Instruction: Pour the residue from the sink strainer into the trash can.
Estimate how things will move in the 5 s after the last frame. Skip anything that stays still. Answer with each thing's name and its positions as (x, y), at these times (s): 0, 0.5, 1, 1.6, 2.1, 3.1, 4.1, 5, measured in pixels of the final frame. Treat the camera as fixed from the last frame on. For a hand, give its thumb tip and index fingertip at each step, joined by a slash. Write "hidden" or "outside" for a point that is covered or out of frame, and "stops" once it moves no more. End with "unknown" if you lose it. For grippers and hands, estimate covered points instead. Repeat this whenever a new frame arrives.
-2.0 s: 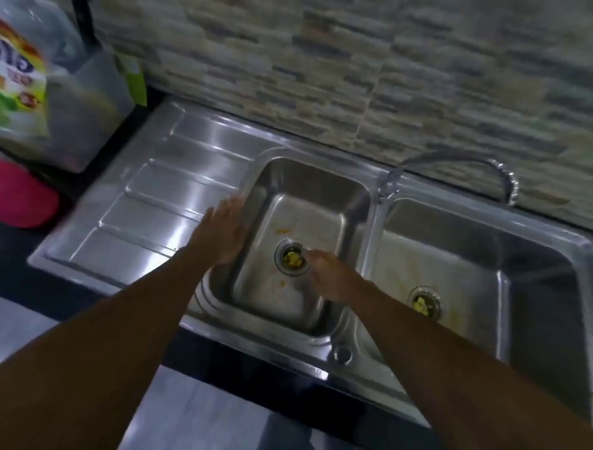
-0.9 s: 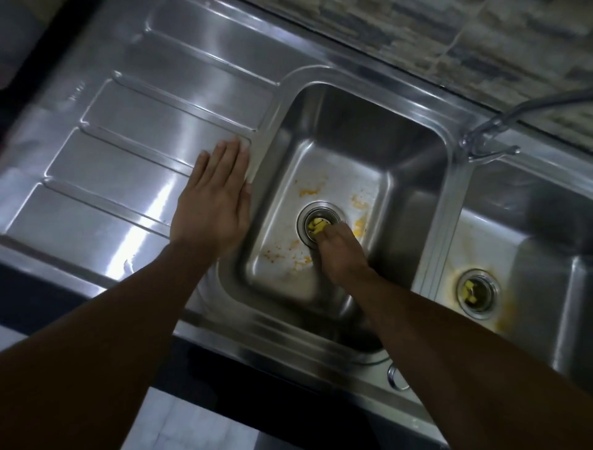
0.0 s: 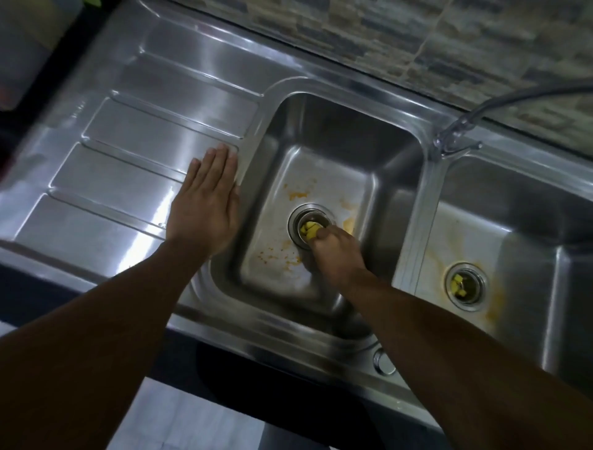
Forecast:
small metal sink strainer: (313, 227) (369, 217) (470, 274) (421, 301) stops
small metal sink strainer: (465, 286) (465, 286) (465, 286) (465, 286) (465, 286) (465, 286) (464, 287) (478, 343)
left hand: (237, 187)/(231, 156) (281, 222)/(273, 182) (427, 277)/(425, 235) (418, 277)/(423, 233) (430, 279)/(425, 233) (447, 244)/(443, 209) stops
right hand: (318, 251)/(312, 239) (378, 261)/(375, 250) (479, 310)/(482, 304) (441, 333)/(438, 325) (425, 335)/(422, 288) (464, 310)/(467, 306) (463, 308)/(473, 288) (492, 374)/(486, 323)

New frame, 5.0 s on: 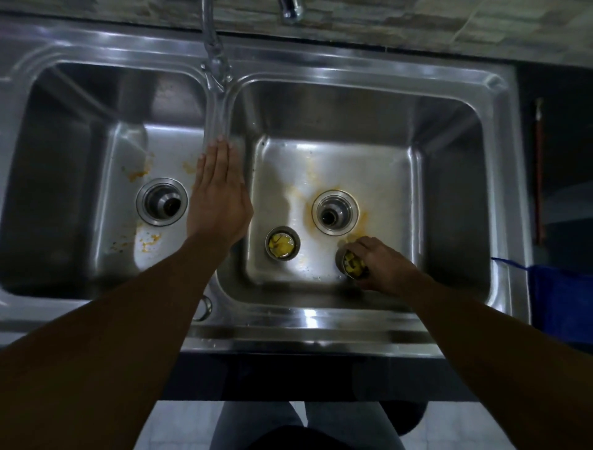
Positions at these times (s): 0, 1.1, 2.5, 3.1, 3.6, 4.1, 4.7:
small metal sink strainer: (282, 243) (282, 243) (282, 243) (282, 243) (283, 243) (284, 242) (305, 236)
thin red paintbrush: (539, 172) (539, 172) (548, 152) (485, 166) (432, 246) (375, 260) (396, 271)
left hand: (239, 179)/(228, 143) (269, 207)/(256, 162) (414, 294)/(401, 264) (381, 282)/(374, 262) (303, 255)/(294, 218) (289, 265)/(283, 215) (315, 264)/(302, 218)
right hand: (355, 285)/(344, 240) (370, 271)/(368, 241) (548, 171)/(552, 156) (476, 197)/(469, 169) (410, 231)/(388, 236) (355, 256)/(347, 247) (374, 262)/(366, 248)

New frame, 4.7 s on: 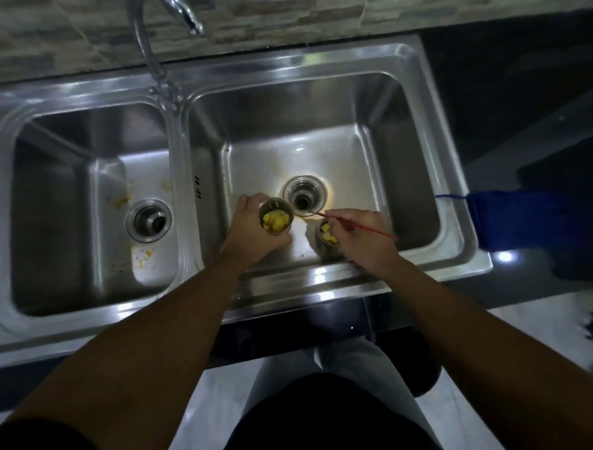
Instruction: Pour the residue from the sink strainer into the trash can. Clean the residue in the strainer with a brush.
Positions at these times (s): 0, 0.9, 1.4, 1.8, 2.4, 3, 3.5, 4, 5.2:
small metal sink strainer: (275, 216) (493, 310) (492, 370) (463, 375) (451, 372) (441, 371) (441, 371) (438, 373) (434, 372)
thin red paintbrush: (354, 225) outside outside outside outside outside outside outside (496, 449)
left hand: (288, 237)/(269, 201) (505, 344)/(501, 296) (492, 399)/(505, 357) (466, 397)/(476, 362) (452, 387)/(462, 359) (440, 385)/(453, 359) (439, 385)/(456, 360) (439, 387)/(452, 361) (434, 388)/(447, 361)
right hand: (334, 221)/(324, 211) (579, 349)/(574, 332) outside (526, 444)/(503, 424) (500, 422)/(486, 407) (480, 424)/(472, 411) (488, 422)/(480, 409) (480, 419)/(473, 407) (472, 415)/(471, 406)

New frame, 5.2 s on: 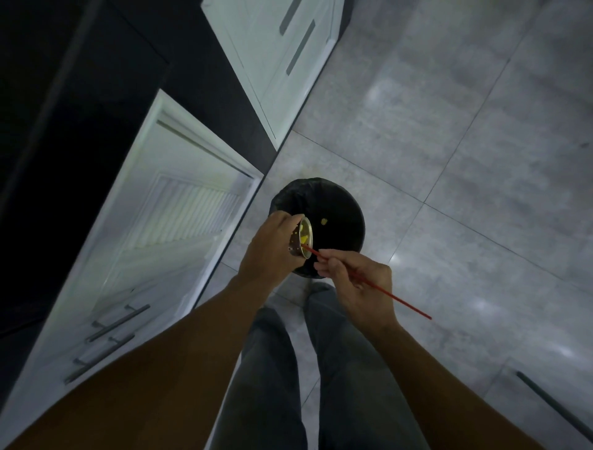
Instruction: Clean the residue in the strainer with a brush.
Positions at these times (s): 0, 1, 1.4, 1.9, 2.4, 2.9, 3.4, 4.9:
small metal sink strainer: (302, 238) (297, 234) (299, 231) (301, 234) (300, 240) (301, 241) (225, 243) outside
thin red paintbrush: (362, 279) (374, 271) (370, 268) (356, 265) (359, 279) (371, 282) (368, 290) outside
left hand: (307, 256)/(299, 214) (306, 251)/(295, 216) (305, 250)/(296, 211) (307, 251)/(298, 212) (306, 260)/(296, 218) (310, 263)/(295, 221) (257, 287)/(204, 212) outside
right hand: (334, 257)/(326, 249) (351, 249)/(342, 241) (345, 248)/(336, 243) (329, 248)/(322, 236) (332, 258)/(325, 247) (346, 261)/(338, 253) (330, 253)/(315, 233) outside

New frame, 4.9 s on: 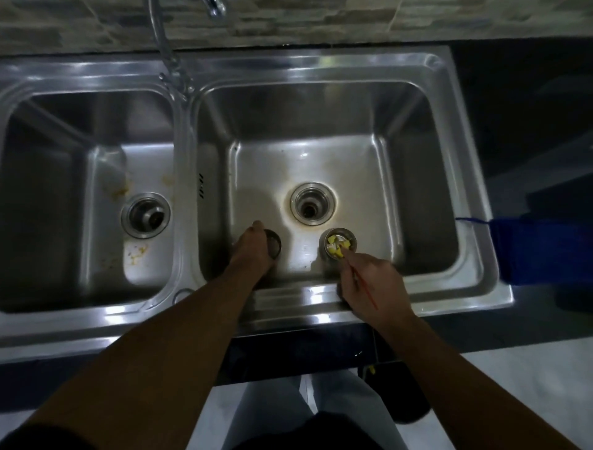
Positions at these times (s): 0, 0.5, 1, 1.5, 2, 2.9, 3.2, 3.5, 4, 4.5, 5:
small metal sink strainer: (337, 244) (337, 244) (341, 245) (339, 242) (456, 300) (501, 446) (489, 441) (482, 434) (472, 432) (468, 425) (467, 421)
thin red paintbrush: (359, 278) (397, 286) (397, 291) (396, 290) (537, 375) outside outside outside outside outside outside
left hand: (276, 264)/(259, 230) (318, 256)/(305, 208) (339, 269)/(342, 230) (337, 265)/(339, 223) (451, 325)/(440, 271) outside/(500, 422) outside/(487, 418) (462, 444)/(480, 410) (454, 442)/(472, 411) (452, 435)/(466, 403) (448, 430)/(465, 402)
right hand: (347, 261)/(342, 262) (388, 269)/(380, 254) (388, 269)/(379, 254) (392, 269)/(380, 256) (538, 346)/(540, 323) outside outside outside outside outside outside

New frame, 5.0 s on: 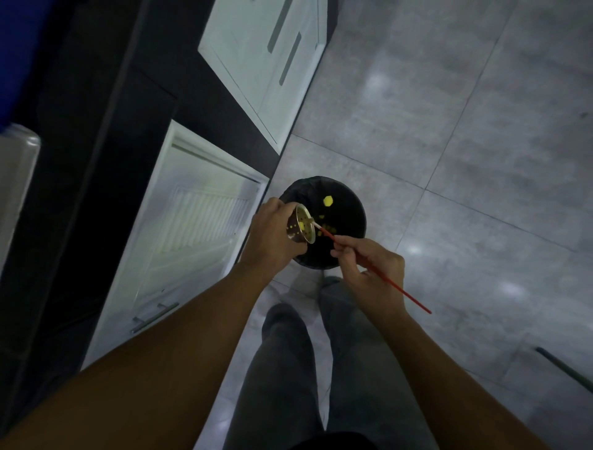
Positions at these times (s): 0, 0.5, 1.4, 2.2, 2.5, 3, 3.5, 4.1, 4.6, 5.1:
thin red paintbrush: (371, 265) (374, 260) (378, 246) (380, 238) (391, 239) (386, 239) (380, 247) (386, 249) (383, 251) (383, 262)
right hand: (346, 245)/(340, 235) (350, 242)/(342, 235) (352, 230)/(340, 227) (349, 228)/(337, 222) (362, 228)/(351, 224) (361, 227)/(351, 222) (352, 234)/(342, 231) (356, 234)/(346, 230) (357, 236)/(347, 232) (355, 243)/(345, 238)

